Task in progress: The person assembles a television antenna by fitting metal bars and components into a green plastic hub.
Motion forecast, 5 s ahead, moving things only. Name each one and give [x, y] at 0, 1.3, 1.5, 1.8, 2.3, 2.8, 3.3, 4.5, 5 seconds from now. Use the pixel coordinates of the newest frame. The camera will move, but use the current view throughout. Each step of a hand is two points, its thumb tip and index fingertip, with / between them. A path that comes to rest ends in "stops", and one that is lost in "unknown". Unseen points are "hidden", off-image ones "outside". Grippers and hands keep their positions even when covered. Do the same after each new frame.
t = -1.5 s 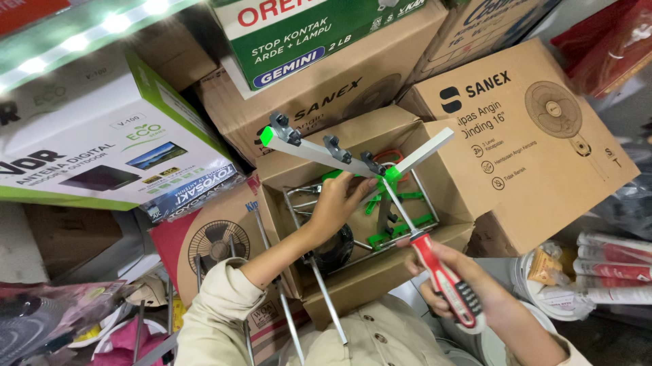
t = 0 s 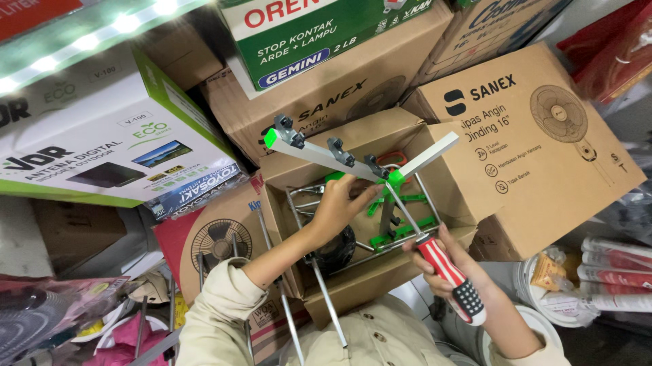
metal TV antenna with green hub: [393, 180] [374, 166] [388, 170] [401, 177] [418, 158] [569, 141] [618, 182] [594, 219] [553, 213]
screwdriver with flag-pattern handle: [436, 258] [407, 203] stops
left hand: [375, 189]/[376, 177] [365, 170]/[360, 161] [378, 177]/[372, 161] [392, 192]/[388, 173] [373, 177]/[381, 181] [519, 172]/[481, 181] [594, 195]/[542, 208] [564, 235]/[541, 246] [525, 237]/[500, 231]
right hand: [444, 228]/[410, 250] [447, 146]/[438, 140] [514, 114]/[472, 108] [480, 101]/[467, 136] [541, 78]/[523, 122] outside outside outside [644, 189]/[617, 202]

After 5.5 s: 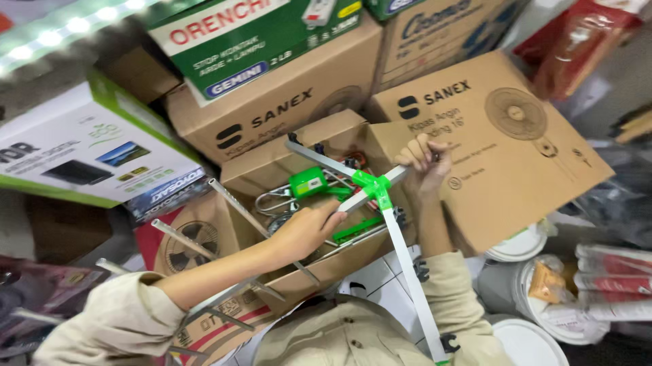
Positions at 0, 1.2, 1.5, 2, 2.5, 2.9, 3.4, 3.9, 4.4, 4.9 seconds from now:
metal TV antenna with green hub: [374, 187] [381, 142] [368, 156] [328, 181] [312, 186] [304, 185] [308, 185] [304, 182] [304, 175] [307, 176]
coil of black cable: [283, 246] [283, 246] [283, 246] [283, 246] [283, 246] [283, 246] [283, 246] [283, 246] [311, 214] [343, 185]
left hand: [342, 216]/[336, 217] [342, 184]/[326, 179] [331, 196]/[316, 183] [296, 212]/[291, 199] [295, 198]/[290, 197] [292, 194]/[294, 194] [296, 195]/[294, 198] [293, 192]/[293, 193] [289, 185]/[292, 185] [293, 186]/[296, 188]
right hand: [432, 139]/[428, 155] [450, 80]/[447, 109] [440, 98]/[435, 123] [384, 135]/[384, 151] [363, 147]/[363, 161] [379, 157]/[363, 166] [351, 228]/[348, 223] [330, 237]/[322, 227] [346, 217]/[341, 203] [332, 206]/[328, 200]

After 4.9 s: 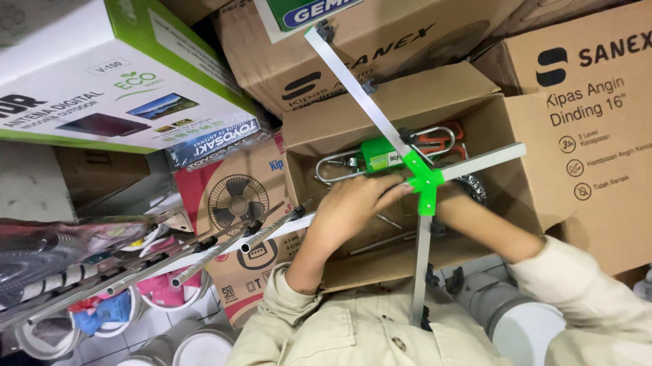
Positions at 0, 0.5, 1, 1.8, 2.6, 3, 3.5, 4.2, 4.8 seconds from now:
right hand: [414, 188]/[410, 179] [386, 224]/[379, 220] [377, 232]/[375, 227] [439, 221]/[441, 210] [431, 218]/[434, 204] [442, 228]/[435, 204] [465, 222]/[449, 212] [447, 223]/[446, 204] [437, 215]/[454, 189]

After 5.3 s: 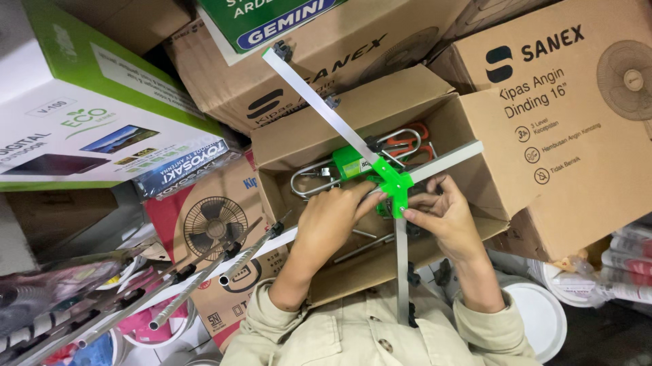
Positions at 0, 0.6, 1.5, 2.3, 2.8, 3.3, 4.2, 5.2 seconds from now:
left hand: [382, 199]/[371, 195] [399, 214]/[376, 194] [401, 215]/[376, 193] [396, 196]/[378, 196] [392, 191]/[375, 197] [393, 190]/[376, 197] [389, 192]/[373, 198] [389, 197]/[375, 203]
right hand: [409, 213]/[427, 191] [412, 216]/[426, 199] [411, 216]/[435, 206] [412, 212]/[419, 187] [411, 221]/[410, 209] [410, 223]/[415, 210] [397, 227]/[389, 225] [448, 207]/[447, 198]

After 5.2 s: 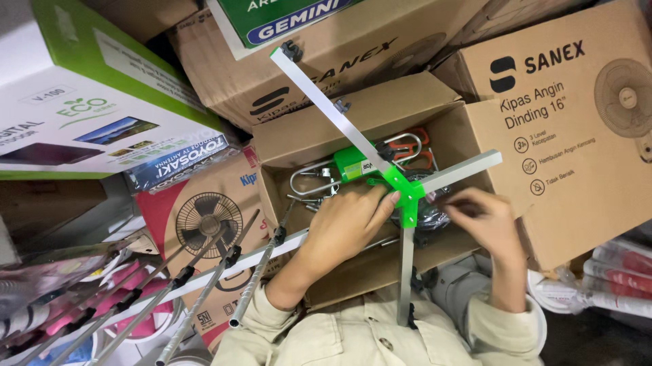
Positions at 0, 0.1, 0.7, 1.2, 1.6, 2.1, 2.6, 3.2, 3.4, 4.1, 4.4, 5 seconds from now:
right hand: [449, 210]/[448, 201] [445, 216]/[448, 207] [412, 221]/[419, 214] [411, 224]/[415, 214] [410, 225]/[416, 213] [408, 223]/[417, 212] [410, 232]/[418, 209] [432, 238]/[419, 212] [433, 238]/[420, 212] [430, 233]/[428, 214] [412, 235]/[413, 212] [402, 247]/[416, 207]

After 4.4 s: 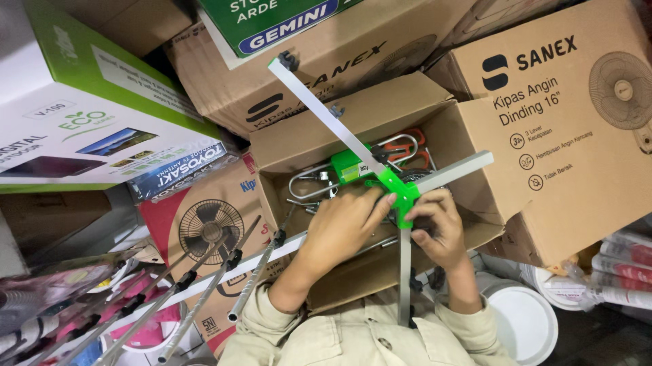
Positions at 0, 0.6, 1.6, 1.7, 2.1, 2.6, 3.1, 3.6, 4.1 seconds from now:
right hand: [411, 235]/[411, 213] [402, 248]/[414, 208] [406, 245]/[423, 214] [403, 243]/[412, 217] [416, 225]/[412, 213] [408, 227]/[407, 214] [410, 226]/[410, 214] [411, 226]/[406, 217] [404, 225]/[412, 212]

